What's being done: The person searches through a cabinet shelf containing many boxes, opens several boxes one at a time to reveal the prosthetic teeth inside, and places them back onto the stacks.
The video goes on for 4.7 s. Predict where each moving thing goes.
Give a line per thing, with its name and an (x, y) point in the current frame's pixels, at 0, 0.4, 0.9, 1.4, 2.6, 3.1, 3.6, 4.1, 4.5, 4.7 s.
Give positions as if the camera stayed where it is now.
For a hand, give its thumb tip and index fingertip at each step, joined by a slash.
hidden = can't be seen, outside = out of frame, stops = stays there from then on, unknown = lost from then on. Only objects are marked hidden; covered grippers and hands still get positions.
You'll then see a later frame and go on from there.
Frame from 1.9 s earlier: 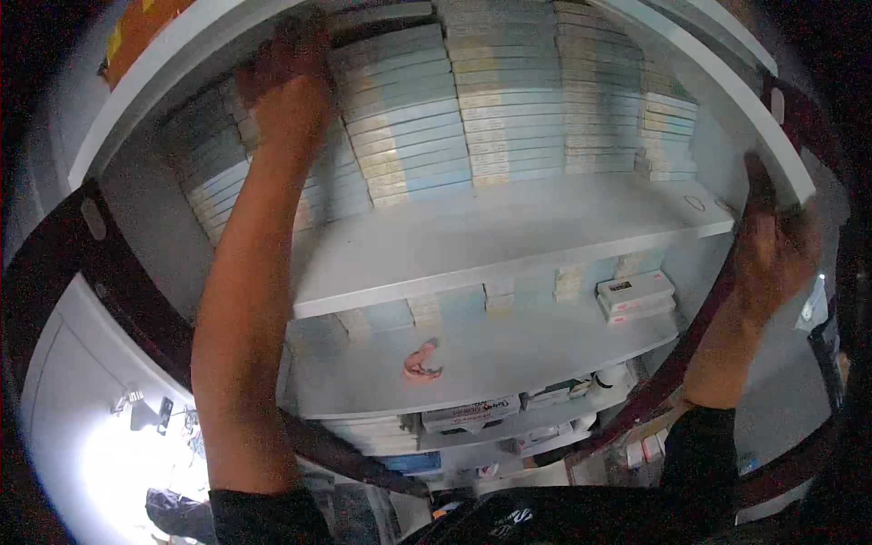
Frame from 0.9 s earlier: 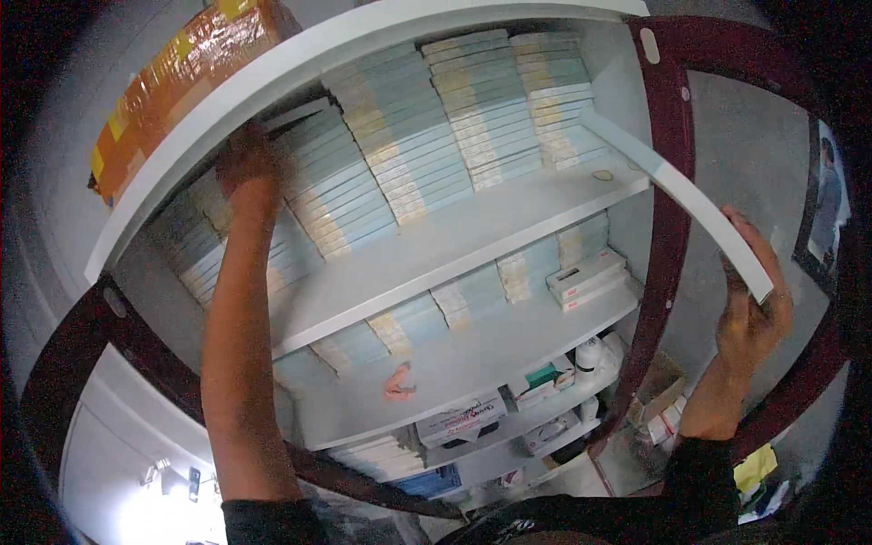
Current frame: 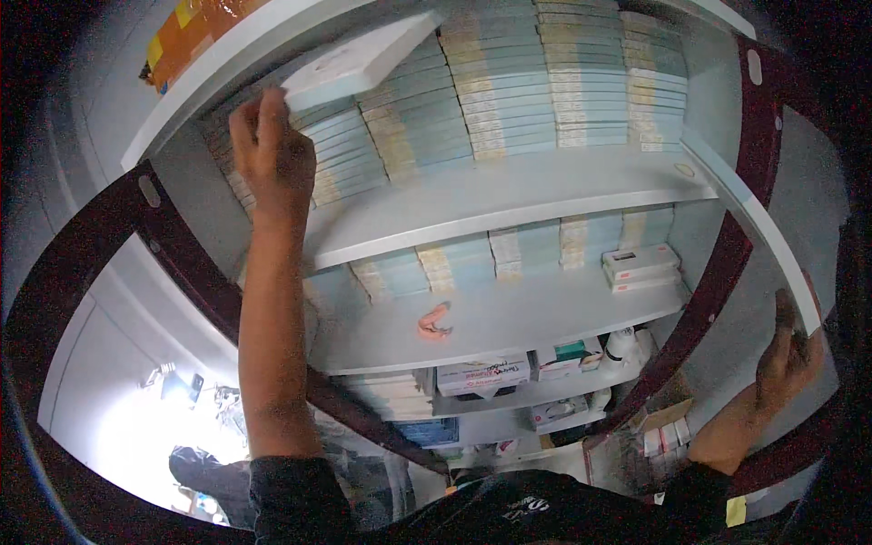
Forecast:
flat white and light-blue teeth box: (753, 218) (752, 221) (722, 145) (387, 48) hidden hidden hidden (383, 24) stops
flat white and light-blue teeth box: (357, 63) (356, 65) (370, 25) hidden hidden hidden hidden (385, 34) stops
left hand: (270, 115)/(278, 86) (283, 129)/(295, 92) (347, 63)/(351, 39) (335, 104)/(313, 96) (363, 112)/(335, 84) (382, 123)/(365, 59) (363, 116)/(339, 72) (370, 127)/(352, 64) stops
right hand: (787, 306)/(798, 281) (784, 306)/(794, 284) (781, 246)/(788, 211) (440, 48)/(405, 25) (420, 105)/(389, 46) (442, 125)/(411, 72) (432, 114)/(406, 103) (437, 132)/(439, 123) (440, 128)/(438, 121) (443, 127)/(439, 120)

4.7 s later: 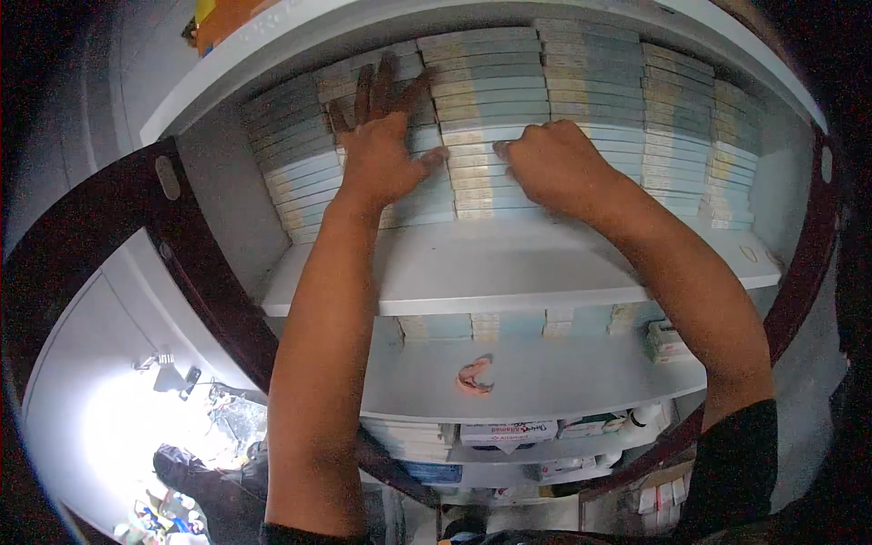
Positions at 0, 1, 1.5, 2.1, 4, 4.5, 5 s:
left hand: (446, 152)/(434, 74) (446, 149)/(436, 75) (452, 145)/(434, 73) (452, 144)/(437, 73) (455, 128)/(409, 74) (453, 130)/(401, 88) (448, 125)/(384, 77)
right hand: (522, 168)/(518, 159) (514, 171)/(515, 158) (513, 173)/(511, 159) (515, 176)/(516, 161) (524, 169)/(534, 146) (515, 140)/(522, 126) (521, 147)/(522, 138)

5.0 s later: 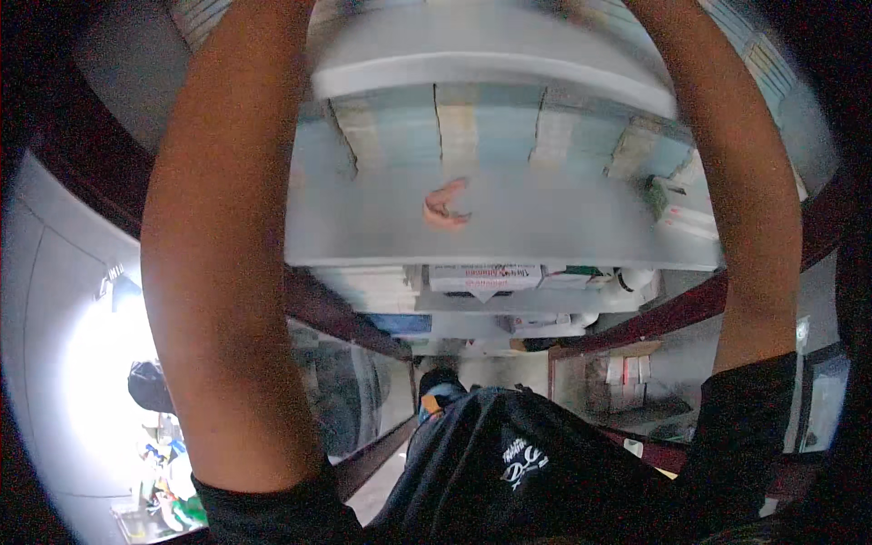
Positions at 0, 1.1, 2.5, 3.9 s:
flat white and light-blue teeth box with black logo: hidden hidden (740, 227) (479, 343)
right hand: outside outside (781, 278)/(791, 244) (567, 381)/(554, 309)

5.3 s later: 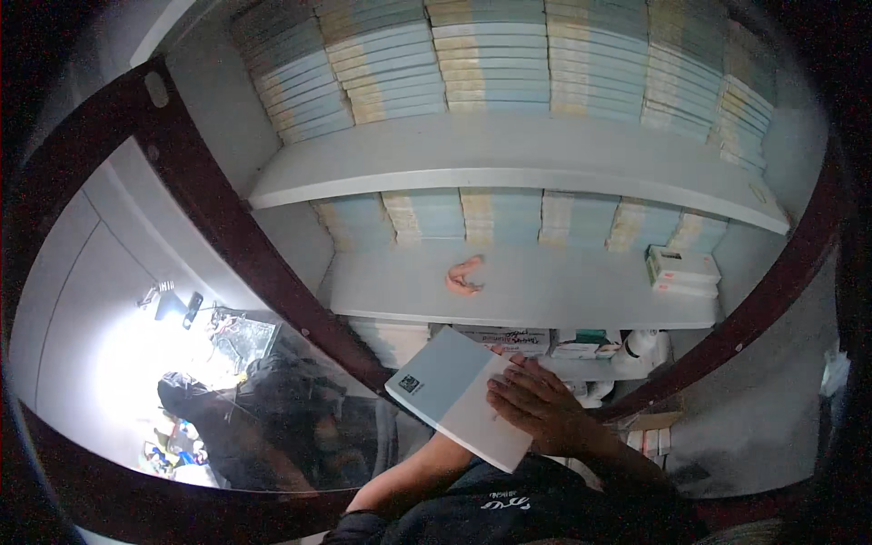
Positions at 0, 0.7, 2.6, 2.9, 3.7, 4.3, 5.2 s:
flat white and light-blue teeth box with black logo: (466, 398) outside hidden hidden hidden hidden outside
left hand: (521, 406)/(526, 366) (418, 17)/(382, 2) (297, 47)/(276, 55) (274, 48)/(245, 56) (293, 47)/(256, 57) (284, 50)/(243, 61) (297, 51)/(260, 25)
right hand: (513, 419)/(491, 397) (629, 11)/outside (477, 1)/outside (471, 7)/outside (490, 22)/outside (486, 29)/outside (497, 31)/outside

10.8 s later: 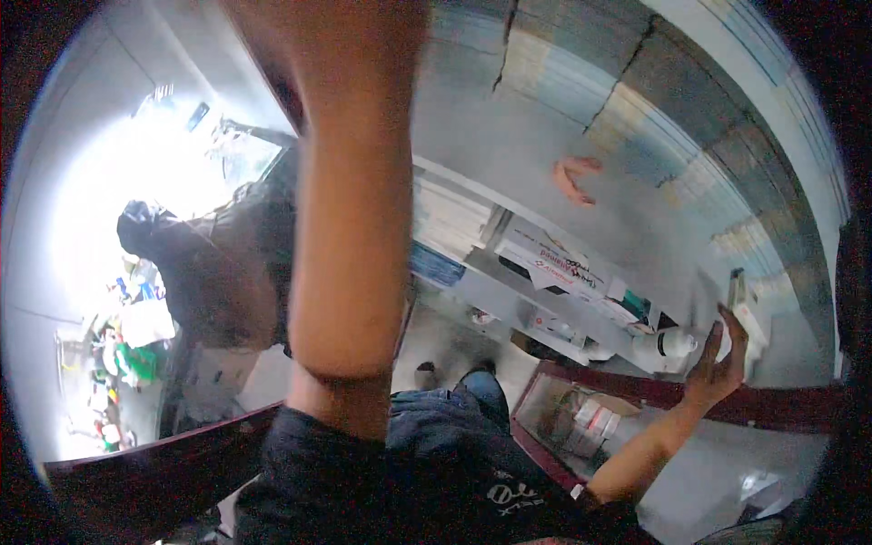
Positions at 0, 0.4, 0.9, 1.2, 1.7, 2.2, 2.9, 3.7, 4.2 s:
left hand: outside (400, 276)/(408, 270) (445, 257)/(437, 241) (472, 212)/(464, 190) (484, 78)/(448, 56) (510, 94)/(452, 48) (506, 95)/(451, 50) (504, 94)/(454, 48) (506, 90)/(439, 41)
right hand: (727, 329)/(733, 313) (681, 276)/(692, 254) (671, 272)/(677, 241) (674, 276)/(678, 239) (670, 277)/(677, 238) (664, 291)/(678, 241) stops

